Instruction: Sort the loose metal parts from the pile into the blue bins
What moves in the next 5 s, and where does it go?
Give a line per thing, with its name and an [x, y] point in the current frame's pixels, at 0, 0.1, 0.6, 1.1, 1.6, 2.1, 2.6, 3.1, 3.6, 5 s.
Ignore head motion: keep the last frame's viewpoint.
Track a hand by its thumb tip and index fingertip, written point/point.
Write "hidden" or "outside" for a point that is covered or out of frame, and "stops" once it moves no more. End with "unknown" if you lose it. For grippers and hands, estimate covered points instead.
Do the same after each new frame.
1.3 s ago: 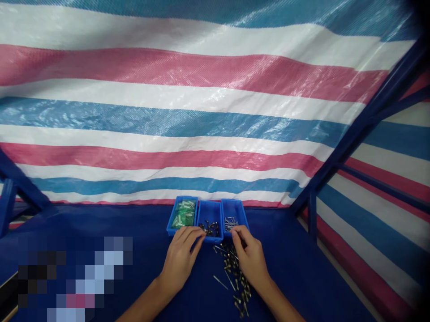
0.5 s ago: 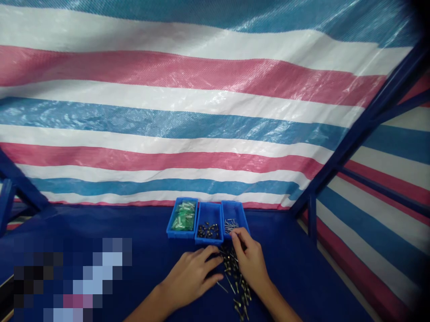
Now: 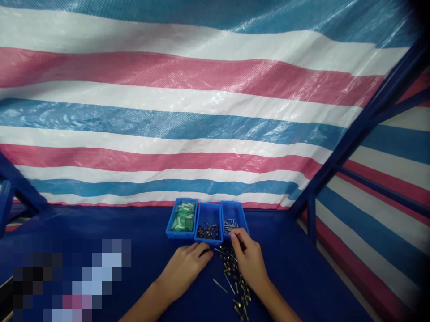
left hand: [208, 257]/[214, 256] [209, 256]/[212, 257] [208, 261]/[217, 262] [204, 259]/[216, 256] [205, 256]/[211, 258] [206, 258]/[208, 261] [205, 260]/[216, 261] [211, 263]/[222, 257] [217, 261]/[217, 263] [212, 255]/[215, 249]

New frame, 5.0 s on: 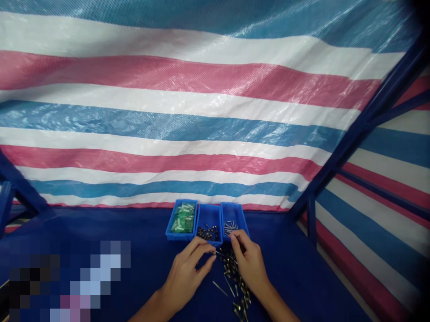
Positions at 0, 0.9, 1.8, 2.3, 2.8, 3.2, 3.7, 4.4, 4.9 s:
long silver pin: [220, 288] [220, 288] [220, 288] [220, 288] [220, 288] [220, 288] [219, 282] [215, 279] [215, 279]
small dark metal fastener: [214, 253] [212, 246] [213, 247] [205, 238] [203, 234] hidden hidden hidden hidden
left hand: [212, 257]/[215, 251] [209, 251]/[214, 246] [212, 246]/[216, 248] [204, 240]/[206, 237] [199, 237]/[200, 234] [219, 277]/[227, 265] [216, 269]/[222, 265] [213, 260]/[220, 258] [212, 254]/[213, 255]

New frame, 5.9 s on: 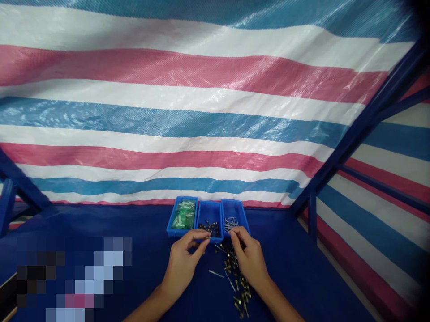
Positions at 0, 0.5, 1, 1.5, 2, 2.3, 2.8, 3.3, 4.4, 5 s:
small dark metal fastener: hidden hidden hidden hidden hidden hidden hidden [216, 252] [208, 243] [207, 236]
left hand: [207, 241]/[208, 239] [207, 240]/[208, 239] [201, 237]/[206, 229] [208, 251]/[217, 242] [212, 262]/[222, 258] [215, 263]/[217, 262] [212, 261]/[219, 259] [215, 256]/[220, 253] [210, 245]/[207, 246] [204, 239]/[208, 234]

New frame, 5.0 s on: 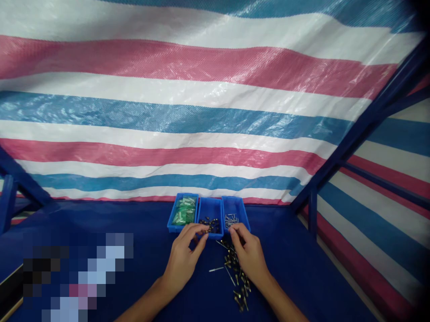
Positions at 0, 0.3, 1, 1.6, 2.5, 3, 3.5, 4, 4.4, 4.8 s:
left hand: [205, 235]/[208, 230] [206, 234]/[209, 229] [204, 233]/[205, 235] [203, 229]/[205, 222] [223, 277]/[234, 266] [219, 264]/[226, 256] [215, 258]/[222, 254] [215, 257]/[223, 252] [216, 257]/[220, 258] [218, 254]/[219, 251]

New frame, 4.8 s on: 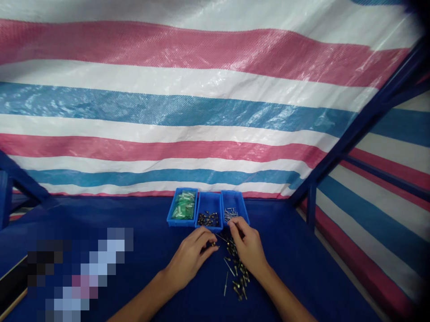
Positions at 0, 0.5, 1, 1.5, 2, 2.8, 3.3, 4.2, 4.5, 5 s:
small brass-tipped fastener: [214, 243] [212, 239] [209, 233] [207, 230] [205, 229] [205, 227] [204, 229] [204, 229] [205, 227] [205, 225]
left hand: [217, 247]/[218, 244] [214, 242]/[215, 238] [208, 235]/[211, 232] [206, 230]/[205, 232] [206, 230]/[207, 229] [204, 228]/[208, 225] [206, 230]/[206, 229] [205, 230]/[203, 233] [204, 229]/[203, 230] [204, 229]/[209, 221]

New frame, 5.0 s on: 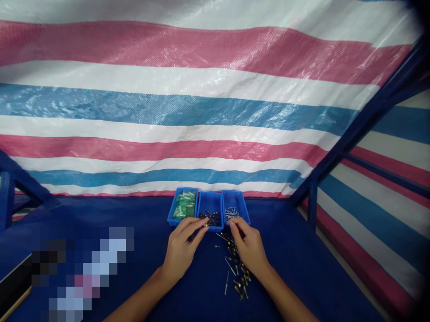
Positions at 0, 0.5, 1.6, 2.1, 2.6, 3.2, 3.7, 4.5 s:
small dark screw: [217, 246] [217, 246] [217, 246] [217, 247] [215, 240] [209, 230] [207, 229] [208, 226]
left hand: [204, 229]/[209, 221] [203, 228]/[209, 218] [202, 225]/[205, 214] [217, 249]/[218, 244] [214, 242]/[219, 239] [209, 232]/[211, 231] [207, 230]/[207, 228] [205, 226]/[208, 222]

